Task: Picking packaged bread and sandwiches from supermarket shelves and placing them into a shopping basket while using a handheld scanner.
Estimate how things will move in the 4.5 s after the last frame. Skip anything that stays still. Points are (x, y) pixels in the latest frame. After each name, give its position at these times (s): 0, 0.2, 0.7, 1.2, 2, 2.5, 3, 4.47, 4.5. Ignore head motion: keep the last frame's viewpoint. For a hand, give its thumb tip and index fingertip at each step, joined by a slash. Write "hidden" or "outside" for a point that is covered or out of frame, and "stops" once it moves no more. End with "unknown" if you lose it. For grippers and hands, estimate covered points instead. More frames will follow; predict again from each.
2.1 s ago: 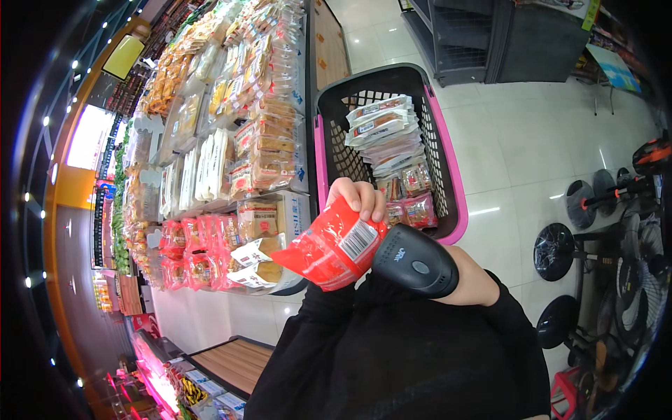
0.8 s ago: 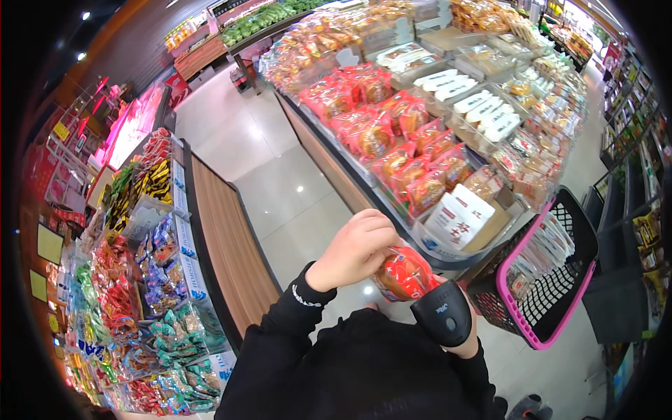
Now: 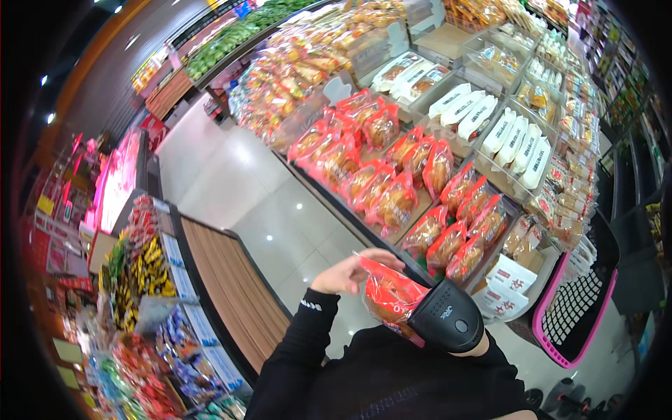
black handheld barcode scanner: (448, 317) (453, 272) (460, 227) (394, 209) (414, 237) (416, 241) (415, 248) stops
red packaged bread bun: (394, 298) (395, 262) (407, 210) (394, 139) (377, 149) (365, 143) (356, 141) stops
left hand: (360, 295)/(393, 256) (370, 276)/(390, 234) (389, 191)/(414, 177) (371, 133)/(388, 115) (358, 146)/(369, 130) (377, 165)/(384, 158) (361, 172)/(374, 166) (348, 129)/(359, 127) (344, 130)/(354, 128)
right hand: (424, 332)/(426, 294) (425, 292)/(423, 262) (423, 241)/(442, 208) (367, 209)/(408, 183) (384, 245)/(420, 213) (388, 245)/(426, 212) (390, 245)/(428, 219) (395, 255)/(432, 229) (393, 252)/(430, 226)

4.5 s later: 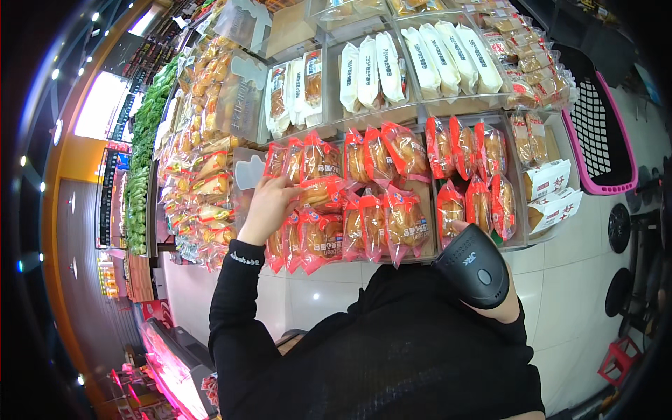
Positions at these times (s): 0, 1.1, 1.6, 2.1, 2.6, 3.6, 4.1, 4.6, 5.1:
black handheld barcode scanner: (474, 268) (517, 294) (482, 320) (554, 324) (598, 313) (642, 193) (651, 191) (646, 185) (642, 191)
left hand: (295, 201)/(301, 191) (281, 190)/(279, 180) (362, 241)/(362, 233) (529, 263)/(535, 258) (604, 250)/(609, 244) (602, 154)/(601, 144) (548, 168)/(546, 170) (558, 185)/(553, 185) (569, 178)/(565, 177)
right hand: (455, 283)/(466, 228) (494, 311)/(509, 257) (465, 342)/(484, 307) (541, 342)/(555, 322) (587, 329)/(596, 312) (645, 205)/(640, 188) (648, 195)/(646, 188) (641, 190)/(638, 185) (638, 195)/(636, 191)

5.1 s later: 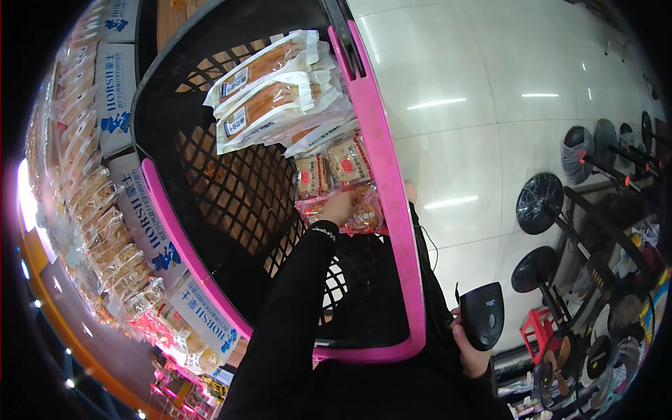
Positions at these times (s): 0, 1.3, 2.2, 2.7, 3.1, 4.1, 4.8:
black handheld barcode scanner: (481, 316) outside outside (303, 409) (298, 409) (220, 400) (208, 392)
pink-red packaged red bean bread: (362, 211) outside outside outside (240, 419) (157, 356) (152, 346)
left hand: (359, 205)/(356, 200) (221, 345)/(234, 353) (185, 383)/(188, 379) (220, 388)/(222, 384) (235, 390)/(230, 370) (160, 352)/(152, 338) (157, 340)/(145, 331)
right hand: (453, 328)/(461, 308) outside outside/(264, 403) (308, 413)/(293, 399) (307, 418)/(287, 397) (230, 404)/(208, 385) (220, 396)/(198, 379)

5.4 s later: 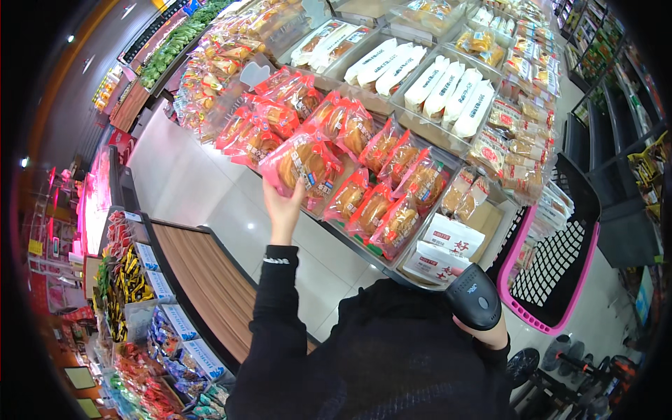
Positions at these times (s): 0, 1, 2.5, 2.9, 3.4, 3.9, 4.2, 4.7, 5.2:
black handheld barcode scanner: (475, 297) (466, 303) (473, 297) (478, 297) (476, 300) (476, 301) (474, 302) (474, 305) (466, 308)
pink-red packaged red bean bread: (302, 165) (321, 172) (327, 173) (321, 178) (318, 172) (322, 165) (327, 163) (323, 178) (323, 178)
left hand: (301, 177)/(276, 163) (327, 190)/(301, 182) (326, 201)/(319, 201) (314, 220)/(306, 219) (343, 196)/(344, 187) (329, 183)/(319, 162) (330, 176)/(322, 155) (278, 177)/(276, 174) (317, 234)/(317, 225)
right hand: (455, 321)/(461, 278) (451, 324)/(454, 283) (458, 325)/(457, 289) (460, 322)/(462, 286) (460, 326)/(463, 290) (459, 326)/(464, 290) (459, 328)/(462, 292) (458, 328)/(464, 288) (453, 333)/(459, 295)

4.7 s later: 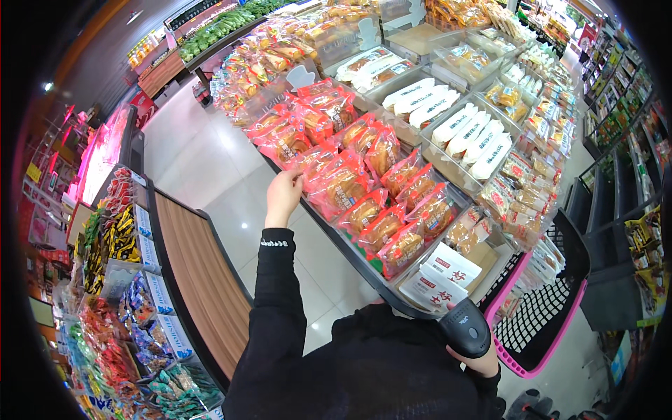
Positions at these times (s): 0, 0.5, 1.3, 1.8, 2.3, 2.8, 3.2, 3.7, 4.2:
black handheld barcode scanner: (464, 329) (456, 331) (517, 388) (524, 406) (524, 408) (522, 406) (523, 407) (554, 394) (537, 403)
pink-red packaged red bean bread: hidden hidden (475, 309) (475, 309) (475, 309) (475, 309) (489, 311) (577, 335) (564, 364)
left hand: (301, 178)/(300, 174) (329, 237)/(331, 229) (505, 351)/(511, 344) (508, 339)/(509, 330) (476, 296)/(473, 292) (461, 293)/(458, 292) (490, 307)/(489, 305) (575, 310)/(576, 311) (578, 328)/(581, 330)
right hand: (446, 348)/(457, 312) (440, 352)/(451, 318) (504, 401)/(514, 386) (513, 415)/(520, 407) (516, 409)/(519, 402) (513, 405)/(515, 397) (515, 406)/(517, 399) (546, 394)/(560, 377) (524, 418)/(540, 394)

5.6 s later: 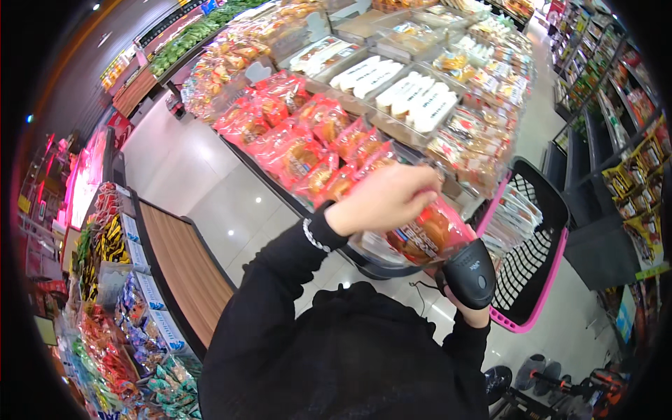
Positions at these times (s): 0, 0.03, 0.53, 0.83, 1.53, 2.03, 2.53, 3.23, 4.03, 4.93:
black handheld barcode scanner: (469, 274) (467, 272) (476, 263) (481, 223) (495, 229) (488, 239) (483, 242) (477, 242) (467, 244) (440, 278)
pink-red packaged red bean bread: (427, 232) (423, 229) (412, 237) (406, 219) (381, 191) (302, 151) (315, 156) stops
left hand: (430, 194)/(432, 190) (427, 196)/(430, 192) (387, 220)/(391, 190) (388, 255)/(398, 218) (365, 213)/(369, 198) (303, 172)/(293, 161) (318, 173)/(308, 162) (315, 185)/(308, 188) (299, 185)/(293, 175) (339, 212)/(346, 209)
right hand: (441, 280)/(465, 235) (437, 278)/(459, 235) (441, 281)/(449, 252) (464, 249)/(456, 220) (476, 252)/(477, 216) (470, 261)/(471, 227) (464, 263)/(468, 225) (457, 266)/(461, 227) (447, 267)/(454, 227) (421, 299)/(436, 267)

